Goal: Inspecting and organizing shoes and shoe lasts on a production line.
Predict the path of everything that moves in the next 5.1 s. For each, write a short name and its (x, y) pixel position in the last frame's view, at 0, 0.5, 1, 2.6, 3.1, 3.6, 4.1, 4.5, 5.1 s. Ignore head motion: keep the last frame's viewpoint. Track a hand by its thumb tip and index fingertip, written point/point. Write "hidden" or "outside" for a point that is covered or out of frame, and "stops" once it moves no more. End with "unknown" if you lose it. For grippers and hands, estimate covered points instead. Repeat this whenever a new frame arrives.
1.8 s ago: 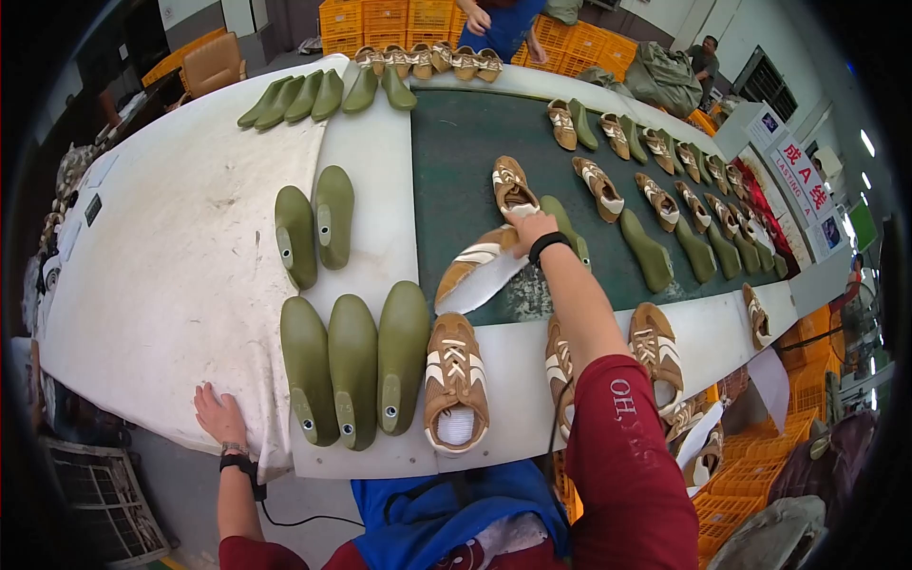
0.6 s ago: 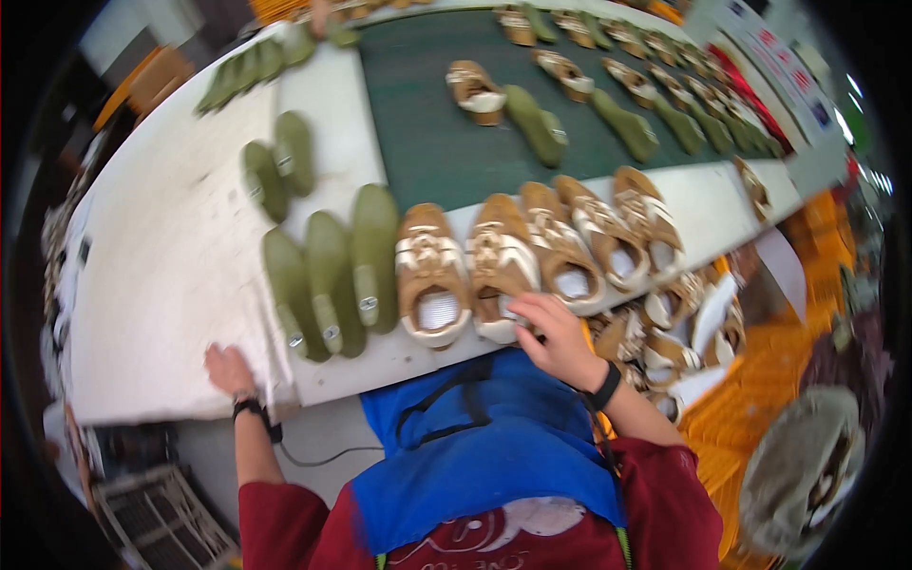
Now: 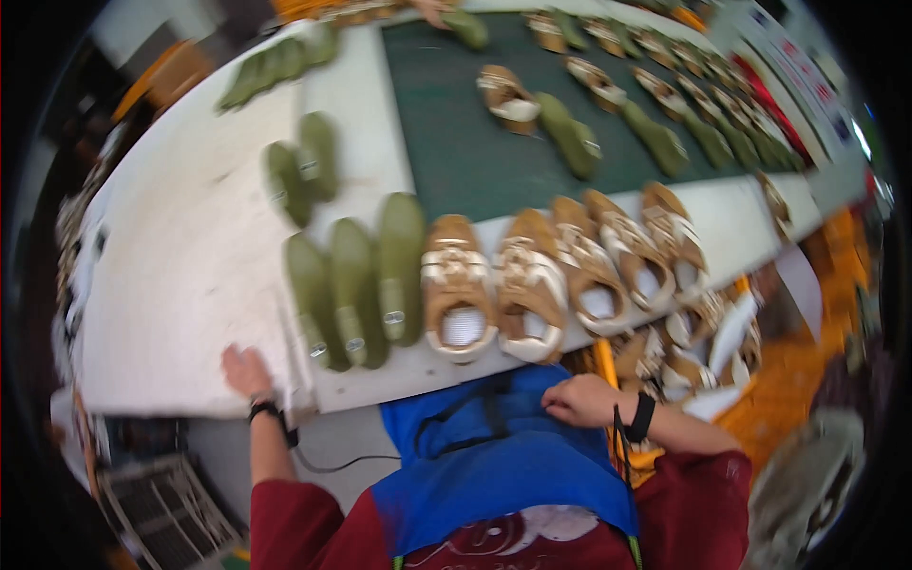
green shoe last: (318, 155) (318, 155) (318, 155) (318, 155) (318, 155) (318, 155) (366, 137) (484, 145) (487, 122)

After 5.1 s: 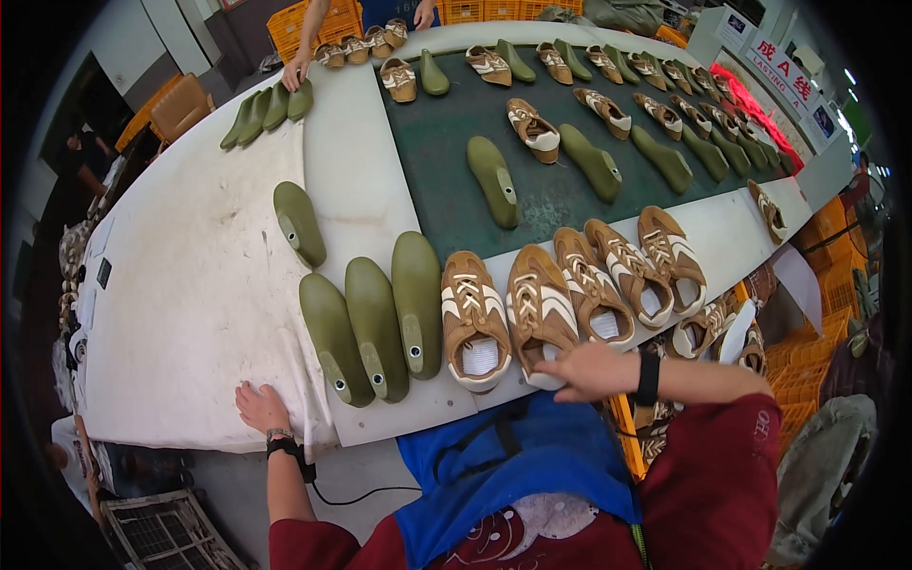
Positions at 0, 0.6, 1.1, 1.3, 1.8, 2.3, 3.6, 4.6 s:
brown sneaker with white stripes: (542, 315) (534, 209) (441, 143) (444, 135) (437, 137) stops
right hand: (558, 395)/(545, 369) (631, 204)/(587, 210) (449, 182)/(452, 166) (455, 161)/(453, 146) (368, 227)/(358, 220) (437, 354)/(411, 334) (408, 364)/(400, 337) (409, 363)/(400, 336)

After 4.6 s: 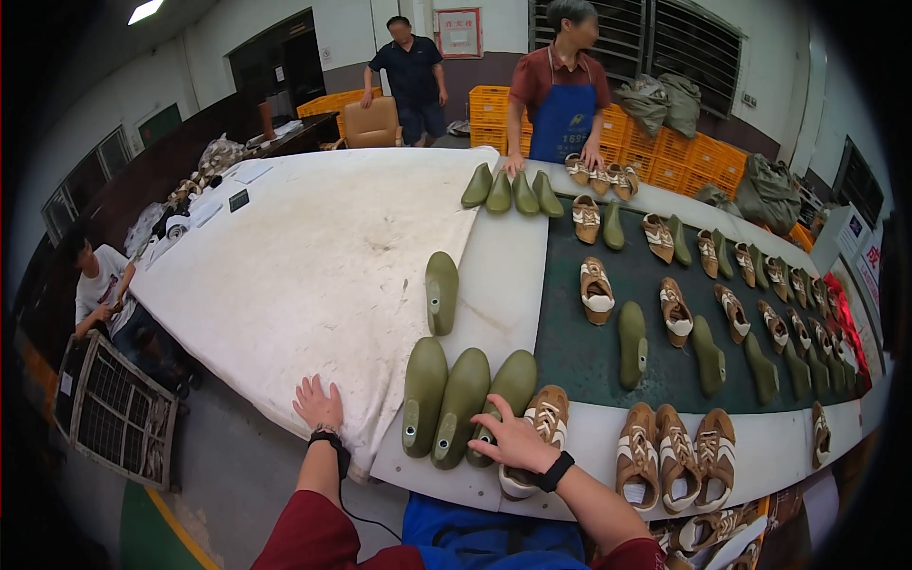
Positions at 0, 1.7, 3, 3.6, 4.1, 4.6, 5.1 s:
green shoe last: (506, 399) (506, 399) (506, 399) (506, 399) (513, 387) (556, 339) (559, 338)
right hand: (473, 445)/(478, 423) (473, 445)/(478, 421) (473, 444)/(476, 420) (471, 455)/(478, 426) (499, 412)/(502, 398) (550, 352)/(551, 329) (557, 385)/(557, 369)

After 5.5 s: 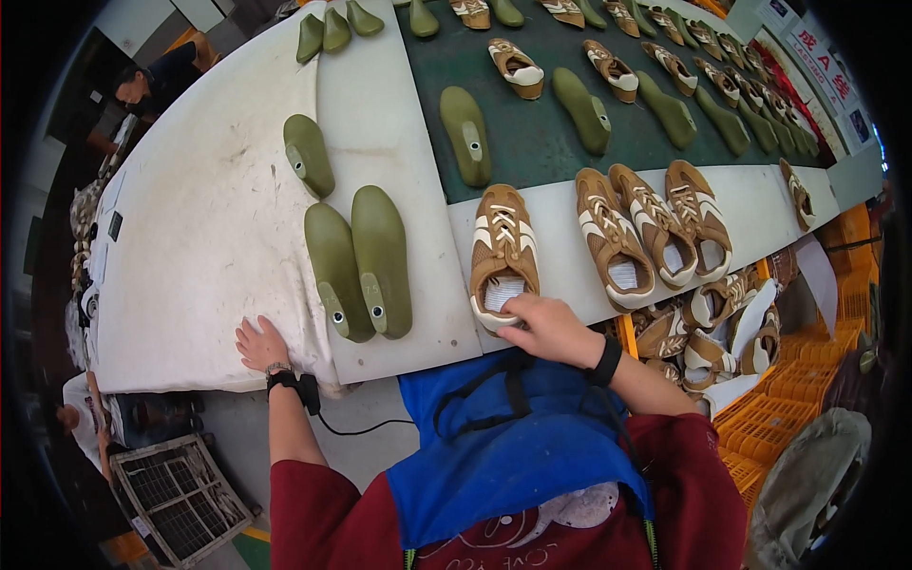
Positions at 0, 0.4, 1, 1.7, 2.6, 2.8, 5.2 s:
brown sneaker with white stripes: (503, 256) (524, 218) (452, 272) (454, 258) (473, 257) stops
right hand: (503, 331)/(509, 312) (591, 215)/(559, 226) (494, 326)/(509, 303) (491, 324)/(494, 301) outside outside unknown

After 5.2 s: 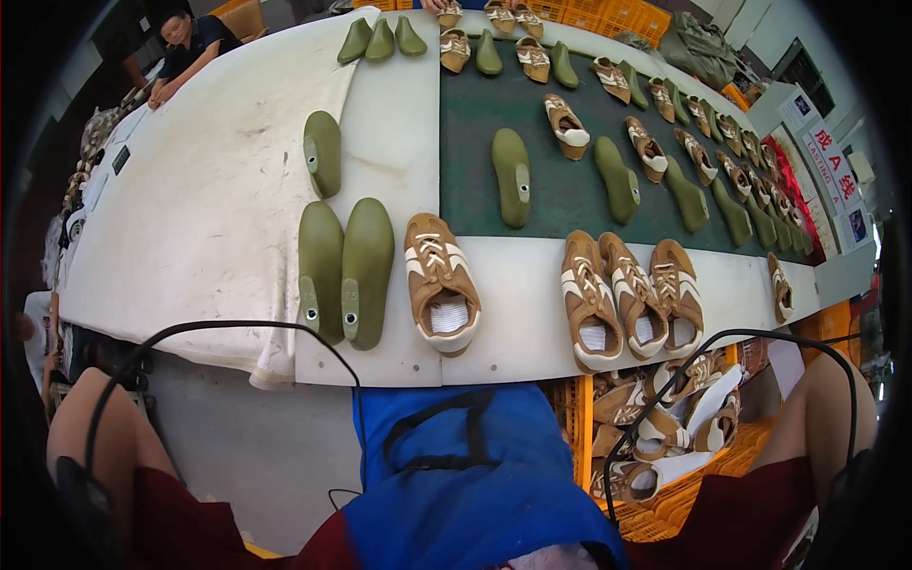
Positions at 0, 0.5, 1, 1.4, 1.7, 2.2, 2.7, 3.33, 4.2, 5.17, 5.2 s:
brown sneaker with white stripes: (442, 284) (442, 284) (448, 283) (479, 164) (481, 134) (491, 132) stops
green shoe last: (366, 272) (366, 272) (366, 272) (366, 272) (366, 272) (366, 272) (362, 263) (399, 275) (410, 236) stops
green shoe last: (321, 271) (321, 271) (321, 271) (321, 271) (321, 271) (321, 271) (319, 265) (351, 270) (363, 228) stops

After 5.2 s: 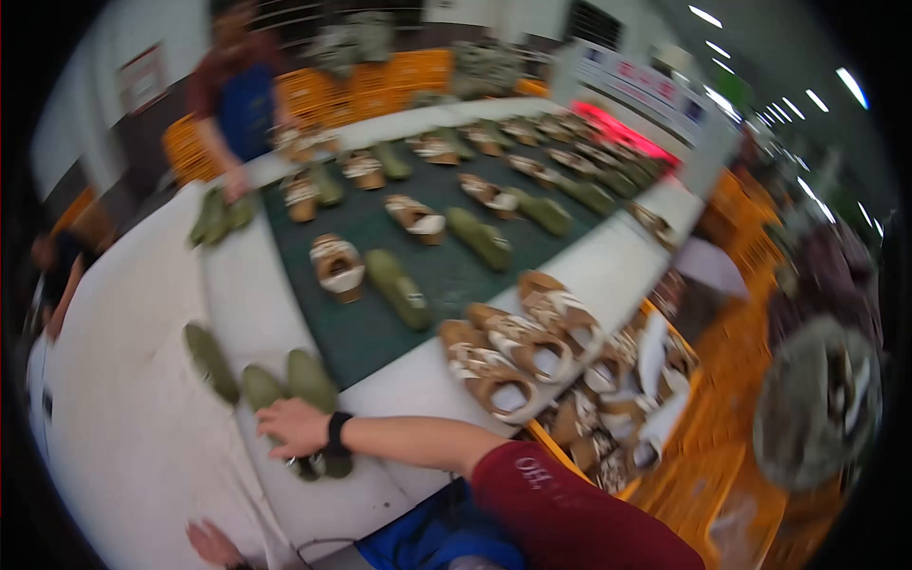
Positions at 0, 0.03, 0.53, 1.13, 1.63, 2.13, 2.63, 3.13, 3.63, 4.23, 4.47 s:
green shoe last: (316, 403) (316, 403) (316, 403) (316, 403) (316, 403) (316, 403) (316, 403) (316, 403) (333, 400) (349, 323) (341, 323)
left hand: (204, 522)/(189, 523) (204, 519)/(188, 520) (200, 504)/(187, 507) (201, 503)/(187, 507) (199, 503)/(185, 506) (199, 504)/(185, 508) (199, 503)/(186, 507) (204, 504)/(189, 506) (208, 509)/(193, 510) unknown

